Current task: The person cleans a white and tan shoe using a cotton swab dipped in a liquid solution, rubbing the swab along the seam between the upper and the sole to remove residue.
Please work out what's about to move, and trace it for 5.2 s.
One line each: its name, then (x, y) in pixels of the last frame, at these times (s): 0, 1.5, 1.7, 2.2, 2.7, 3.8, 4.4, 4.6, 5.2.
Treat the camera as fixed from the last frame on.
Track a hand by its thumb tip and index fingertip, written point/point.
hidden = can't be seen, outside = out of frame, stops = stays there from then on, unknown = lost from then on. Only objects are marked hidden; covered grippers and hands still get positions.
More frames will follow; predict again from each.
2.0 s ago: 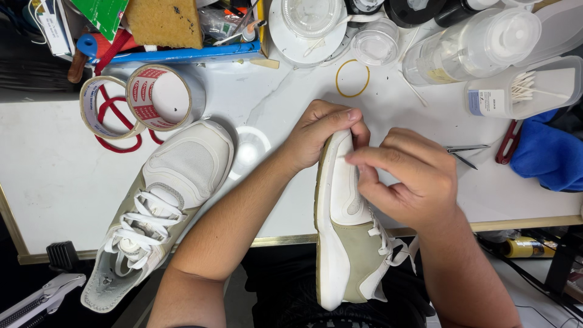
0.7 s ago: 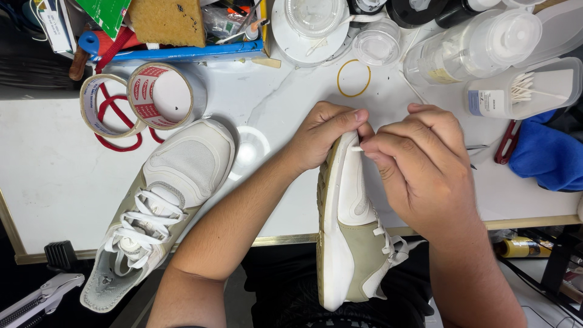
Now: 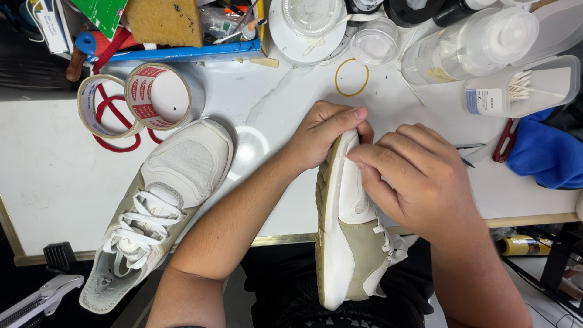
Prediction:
right hand: (358, 158)/(358, 152) (363, 159)/(359, 151) (363, 159)/(360, 153) (364, 154)/(361, 146) (362, 166)/(358, 156) (361, 167)/(357, 158) (364, 153)/(359, 145) (361, 170)/(354, 162) (367, 154)/(363, 147)

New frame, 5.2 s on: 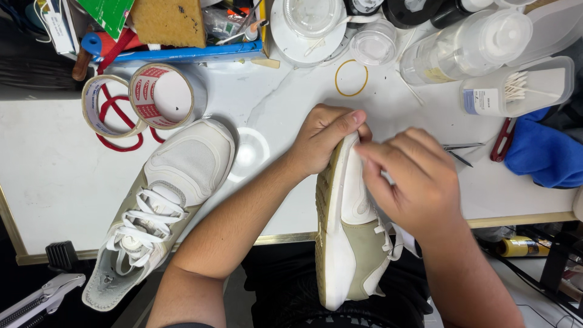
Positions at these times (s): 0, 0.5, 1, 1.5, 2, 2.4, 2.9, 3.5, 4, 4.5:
white and tan sneaker: (352, 224) (352, 224) (347, 224) (344, 224) (339, 225) (345, 223) (341, 221) (336, 220) (335, 216) (321, 223)
cotton swab: (366, 150) (362, 158) (362, 228) (392, 189) (379, 189) (404, 193) (409, 206) (403, 193) (566, 110) (556, 62)
left hand: (358, 113)/(364, 144) (359, 112)/(363, 147) (358, 111)/(364, 148) (338, 107)/(346, 150) (329, 102)/(348, 134) (333, 95)/(369, 141) (351, 137)/(377, 147) (347, 133)/(373, 145) (351, 125)/(362, 131) (350, 120)/(351, 135)
right hand: (370, 153)/(366, 146) (362, 161)/(360, 153) (364, 228)/(356, 222) (398, 191)/(386, 189) (369, 210)/(369, 202) (373, 212)/(396, 201) (397, 237)/(399, 216) (408, 194)/(392, 199) (554, 105)/(560, 106) (553, 67)/(560, 77)

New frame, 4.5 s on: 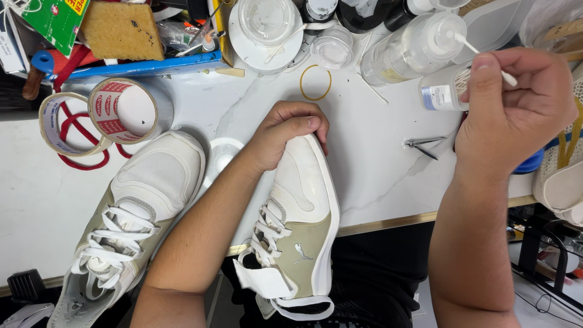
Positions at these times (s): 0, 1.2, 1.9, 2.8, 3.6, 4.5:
white and tan sneaker: (296, 225) (310, 224) stops
cotton swab: (486, 59) (356, 181) (349, 160) (348, 161) (355, 173) (348, 150)
left hand: (315, 123)/(318, 138) (332, 125)/(340, 147) (331, 120)/(338, 147) (334, 125)/(341, 148) (332, 127)/(339, 148) (321, 112)/(340, 143)
right hand: (484, 64)/(491, 72) (357, 188)/(348, 179) (353, 168)/(343, 160) (351, 168)/(343, 161) (360, 181)/(353, 183) (347, 156)/(341, 150)

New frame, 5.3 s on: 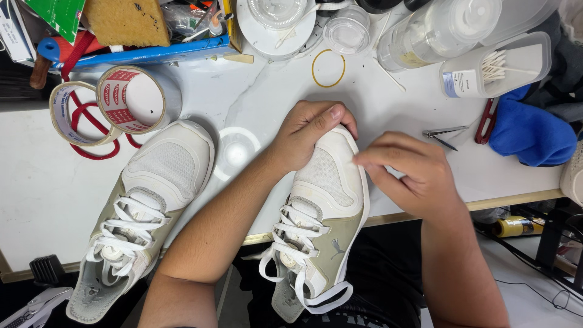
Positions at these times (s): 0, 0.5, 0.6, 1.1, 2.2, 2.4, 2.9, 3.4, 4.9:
cotton swab: (366, 160) (366, 159) (366, 163) (369, 160) (364, 167) (364, 166) (370, 185) (371, 202) (367, 182)
right hand: (367, 166)/(358, 160) (370, 165)/(361, 158) (370, 166)/(361, 158) (375, 162)/(365, 156) (365, 170)/(358, 163) (363, 170)/(357, 162) (371, 189)/(365, 183) (370, 203)/(366, 199) (367, 183)/(362, 177)

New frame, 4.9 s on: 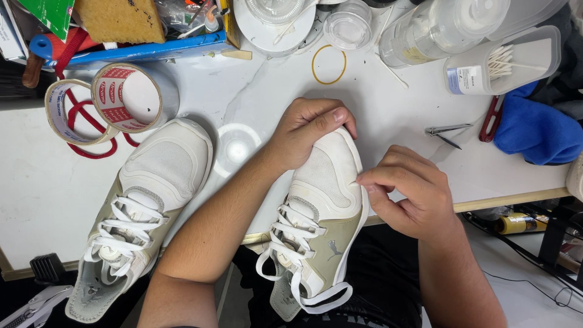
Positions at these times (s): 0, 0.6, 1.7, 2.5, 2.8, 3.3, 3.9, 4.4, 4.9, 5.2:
cotton swab: (368, 180) (371, 176) (373, 178) (368, 174) (367, 173) (365, 157) (357, 131) (363, 136) (466, 102) (519, 47)
left hand: (343, 112)/(351, 135) (343, 111)/(349, 134) (346, 112)/(349, 131) (341, 113)/(347, 132) (340, 112)/(347, 132) (334, 105)/(347, 131) (331, 99)/(351, 129) (334, 100)/(352, 130) stops
right hand: (368, 182)/(362, 175) (370, 177)/(367, 172) (371, 178)/(366, 173) (365, 180)/(361, 171) (365, 177)/(361, 169) (363, 161)/(359, 152) (356, 138)/(351, 130) (362, 141)/(356, 131) (455, 95)/(454, 90) (509, 61)/(508, 47)

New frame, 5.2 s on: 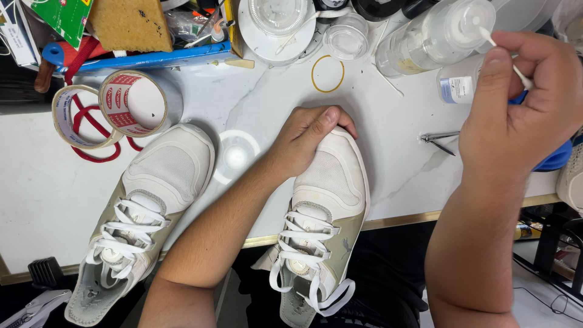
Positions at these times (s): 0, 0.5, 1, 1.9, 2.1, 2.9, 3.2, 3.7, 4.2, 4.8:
cotton swab: (506, 59) (508, 56) (509, 52) (359, 138) (363, 143) (365, 148) (361, 147) (358, 136) (364, 147) (374, 165)
left hand: (334, 109)/(352, 139) (335, 110)/(352, 138) (335, 109)/(352, 139) (324, 104)/(351, 136) (324, 105)/(350, 136) (324, 105)/(351, 136) (325, 107)/(350, 136) (323, 107)/(351, 137) (321, 109)/(350, 137) (316, 111)/(344, 140)
right hand: (497, 72)/(496, 60) (503, 68)/(497, 54) (509, 63)/(496, 56) (356, 146)/(353, 136) (360, 147)/(354, 139) (361, 149)/(354, 141) (360, 149)/(351, 141) (360, 144)/(353, 134) (362, 152)/(355, 143) (367, 172)/(366, 160)

